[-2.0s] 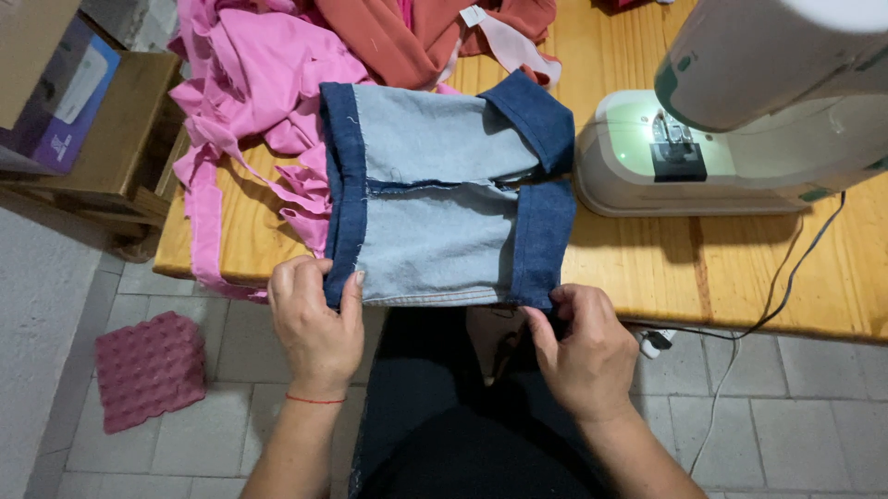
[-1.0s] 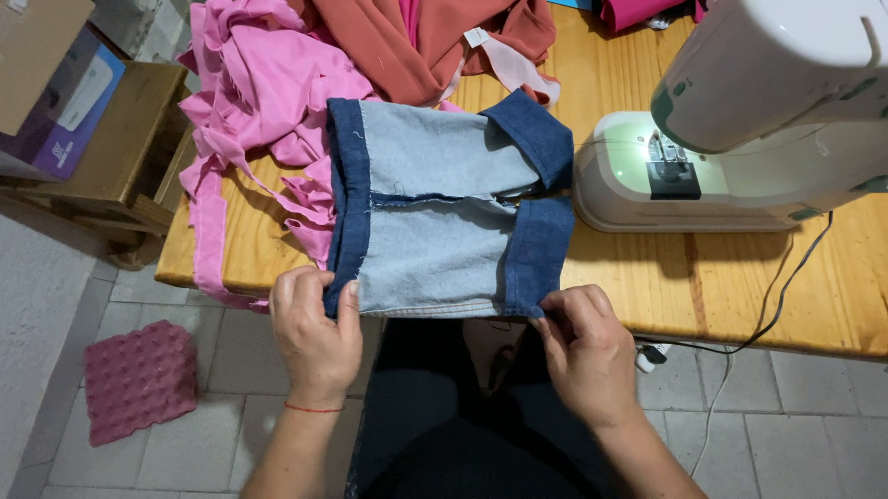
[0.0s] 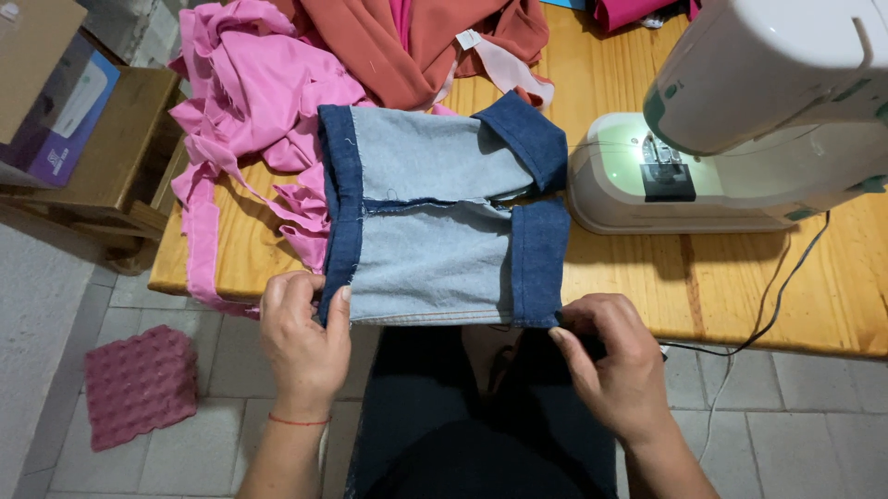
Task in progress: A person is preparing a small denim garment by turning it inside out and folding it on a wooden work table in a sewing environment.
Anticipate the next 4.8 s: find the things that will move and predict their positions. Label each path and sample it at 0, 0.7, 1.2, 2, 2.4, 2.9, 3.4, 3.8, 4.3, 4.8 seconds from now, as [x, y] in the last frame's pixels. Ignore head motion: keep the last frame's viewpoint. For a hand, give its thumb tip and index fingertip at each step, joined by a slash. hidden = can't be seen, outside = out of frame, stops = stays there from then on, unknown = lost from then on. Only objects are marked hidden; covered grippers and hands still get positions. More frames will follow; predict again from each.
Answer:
small blue denim shorts: [437, 213] [433, 216] [440, 218] [437, 231] [438, 248] [437, 259] [438, 245] [444, 249] [448, 252] [458, 259]
left hand: [343, 288]/[325, 286] [479, 256]/[479, 183] [468, 138]/[455, 123] [456, 208]/[424, 147] [456, 223]/[433, 182] [496, 221]/[490, 170] [474, 164]/[468, 121] [455, 131]/[420, 143] [478, 140]/[481, 124] [533, 150]/[517, 88]
right hand: [560, 328]/[568, 319] [550, 314]/[562, 323] [529, 154]/[540, 100] [538, 134]/[532, 150] [535, 175]/[521, 197] [528, 240]/[523, 238] [536, 223]/[542, 222] [558, 208]/[559, 203] [541, 233]/[562, 212] [541, 206]/[551, 188]

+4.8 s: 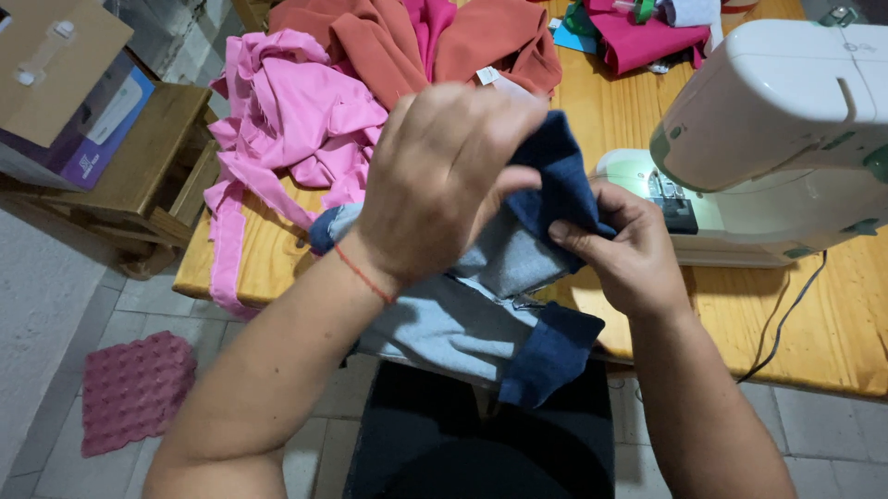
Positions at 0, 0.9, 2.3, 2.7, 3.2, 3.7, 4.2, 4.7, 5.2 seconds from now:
small blue denim shorts: [472, 277] [455, 244] [474, 253] [475, 269] [471, 283] [473, 285] [480, 281] [477, 283] [470, 275]
left hand: [547, 181]/[537, 126] [518, 302]/[517, 301] [489, 248]/[499, 249] [473, 242]/[498, 254] [487, 285]/[507, 275] [492, 285]/[508, 286] [485, 265]/[477, 259] [481, 258]/[499, 262] [510, 261]/[520, 251]
right hand: [550, 232]/[560, 216] [564, 202]/[562, 173] [557, 281]/[595, 241] [567, 269]/[583, 254] [564, 269]/[581, 244] [556, 294]/[562, 276] [564, 279]/[579, 257] [569, 279]/[581, 258] [569, 284]/[576, 266]

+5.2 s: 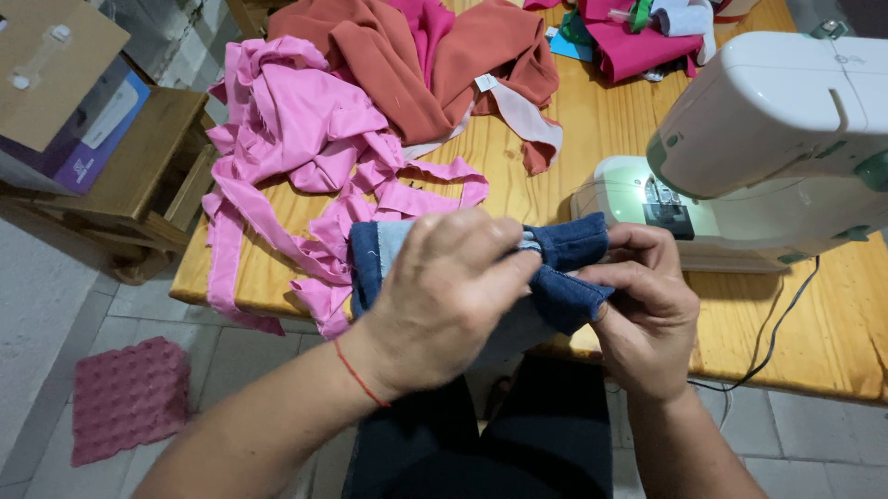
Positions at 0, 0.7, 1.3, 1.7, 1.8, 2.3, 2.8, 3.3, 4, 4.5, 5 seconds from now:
left hand: [516, 271]/[525, 261] [516, 298]/[530, 284] [537, 286]/[529, 298] [549, 302]/[546, 300] [551, 299]/[545, 302] [545, 309]/[546, 304] [536, 304]/[541, 298] [548, 304]/[563, 278] [541, 295]/[536, 289] [535, 278]/[515, 291] [509, 262]/[507, 271]
right hand: [572, 293]/[579, 276] [596, 313]/[630, 297] [572, 302]/[616, 284] [589, 299]/[603, 294] [588, 302]/[597, 293] [591, 310]/[593, 311] [611, 319]/[616, 327] [610, 294]/[612, 292] [613, 289]/[595, 302] [593, 313]/[595, 283] [623, 322]/[607, 283]

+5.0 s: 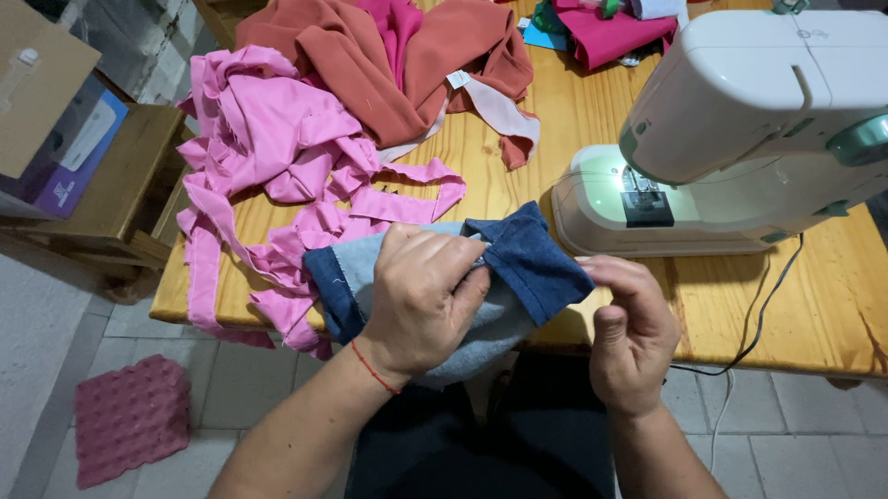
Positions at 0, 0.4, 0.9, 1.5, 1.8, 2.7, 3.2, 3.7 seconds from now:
small blue denim shorts: [451, 291] [453, 288] [444, 292] [493, 228] [526, 235] [493, 218] stops
left hand: [481, 260]/[480, 268] [476, 253]/[476, 253] [450, 274]/[465, 262] [487, 160]/[512, 170] [451, 307]/[463, 312] [441, 312]/[443, 283] [451, 313]/[448, 296] [439, 322]/[438, 318]
right hand: [600, 313]/[585, 274] [609, 301]/[590, 292] [584, 340]/[574, 324] [631, 333]/[646, 332] [608, 338]/[622, 356] [545, 334]/[553, 315] [515, 317]/[517, 301] [532, 312]/[528, 313]

